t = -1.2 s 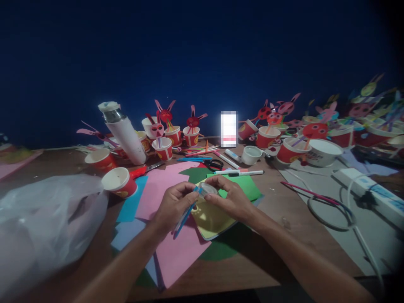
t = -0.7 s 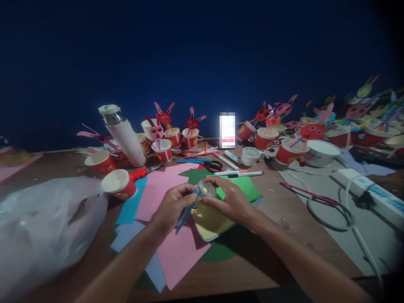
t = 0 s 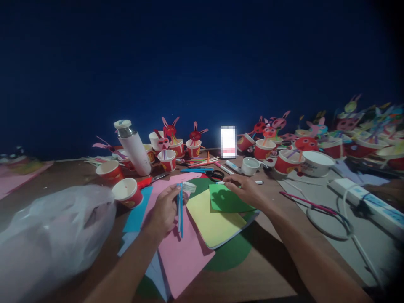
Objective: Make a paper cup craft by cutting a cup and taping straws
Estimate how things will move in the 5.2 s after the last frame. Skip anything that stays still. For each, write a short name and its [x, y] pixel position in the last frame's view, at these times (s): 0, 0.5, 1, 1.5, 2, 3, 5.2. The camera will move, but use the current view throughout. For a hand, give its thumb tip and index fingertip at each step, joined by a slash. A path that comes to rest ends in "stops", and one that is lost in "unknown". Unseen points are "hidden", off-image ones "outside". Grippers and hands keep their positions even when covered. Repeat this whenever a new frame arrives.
blue straws: [181, 210] [179, 191] [172, 213] [173, 210] [167, 209] [177, 201] [186, 205]
clear tape roll: [189, 189] [186, 192] [188, 189] [182, 184] [176, 185] [176, 177] [184, 181]
black-handled scissors: [211, 174] [211, 174] [211, 174] [210, 175] [231, 185] [193, 207] [213, 210]
left hand: [182, 187]/[182, 188] [182, 190]/[182, 190] [177, 187]/[176, 188] [172, 185]/[175, 186] [169, 183]/[171, 184] [168, 181]/[171, 177] [176, 183]/[176, 186]
right hand: [227, 182]/[224, 182] [244, 178]/[241, 181] [218, 176]/[214, 170] [221, 177]/[218, 173] [242, 188]/[233, 185] [198, 211]/[199, 219] [215, 199]/[213, 196]

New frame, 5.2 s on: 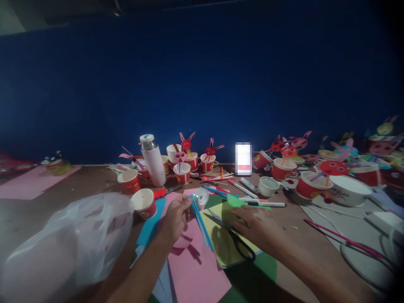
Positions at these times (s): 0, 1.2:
blue straws: [203, 224] [218, 230]
left hand: [193, 198]/[193, 202] [205, 205]/[205, 203]
right hand: [232, 220]/[230, 216] [213, 208]/[214, 215]

